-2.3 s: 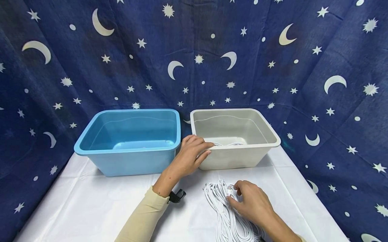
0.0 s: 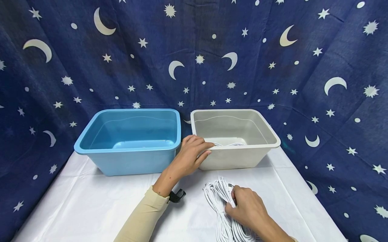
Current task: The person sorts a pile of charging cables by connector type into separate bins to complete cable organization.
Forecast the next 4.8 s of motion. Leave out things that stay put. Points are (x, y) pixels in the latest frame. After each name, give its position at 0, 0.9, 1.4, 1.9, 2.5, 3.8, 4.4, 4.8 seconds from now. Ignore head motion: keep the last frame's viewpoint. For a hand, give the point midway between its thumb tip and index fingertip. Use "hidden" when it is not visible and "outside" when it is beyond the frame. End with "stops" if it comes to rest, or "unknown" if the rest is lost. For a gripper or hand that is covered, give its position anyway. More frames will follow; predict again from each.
coiled white charging cable: (232, 203) (236, 189) (238, 176) (237, 163) (232, 141) hidden hidden hidden
right hand: (233, 205) (240, 193) (242, 179) (244, 165) (242, 141) (235, 131) (242, 136) (246, 141)

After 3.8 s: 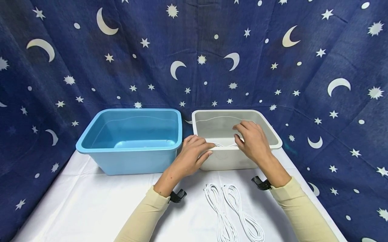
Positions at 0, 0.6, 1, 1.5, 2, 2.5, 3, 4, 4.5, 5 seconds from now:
right hand: (237, 132) (244, 137) (247, 142) (249, 152) (243, 169) (240, 183) (241, 194) (241, 211) stops

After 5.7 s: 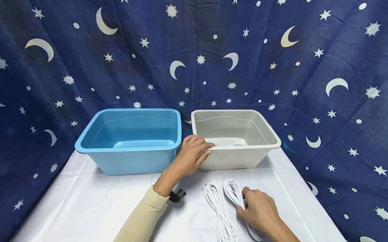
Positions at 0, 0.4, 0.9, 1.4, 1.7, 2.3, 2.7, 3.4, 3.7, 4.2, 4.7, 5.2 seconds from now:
coiled white charging cable: (242, 206) (243, 202) (246, 197) (248, 187) (249, 176) (249, 153) (243, 135) (234, 134) (232, 137) hidden hidden hidden
right hand: (244, 207) (245, 203) (246, 200) (248, 189) (250, 178) (251, 155) (248, 136) (237, 134) (237, 136) (237, 135) (240, 136) (244, 137)

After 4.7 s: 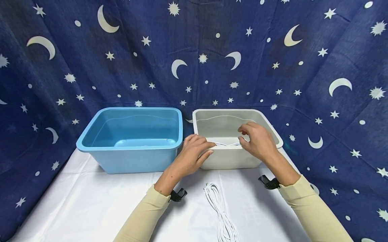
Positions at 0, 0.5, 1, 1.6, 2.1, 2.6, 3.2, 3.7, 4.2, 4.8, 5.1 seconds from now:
coiled white charging cable: (222, 213) (222, 213) (222, 213) (222, 213) (222, 213) (222, 213) (222, 213) (222, 213) (222, 213) (223, 205) (227, 200)
right hand: (242, 135) (245, 137) (249, 148) (247, 166) (235, 179) (226, 191) (220, 204) (221, 212) (223, 213) (228, 211) (233, 205)

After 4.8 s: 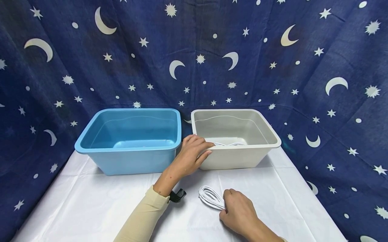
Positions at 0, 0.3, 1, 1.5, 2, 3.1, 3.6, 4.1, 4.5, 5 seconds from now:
coiled white charging cable: (222, 205) (226, 200) (234, 181) (241, 162) (240, 148) (236, 135) hidden hidden hidden hidden
right hand: (227, 211) (232, 204) (241, 185) (249, 165) (247, 149) (246, 135) (246, 136) (249, 140) (252, 144) (257, 154)

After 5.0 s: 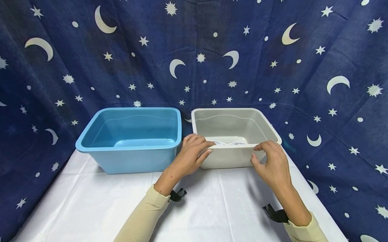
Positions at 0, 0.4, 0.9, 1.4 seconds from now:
right hand: (258, 153) (262, 163) (264, 166) unknown

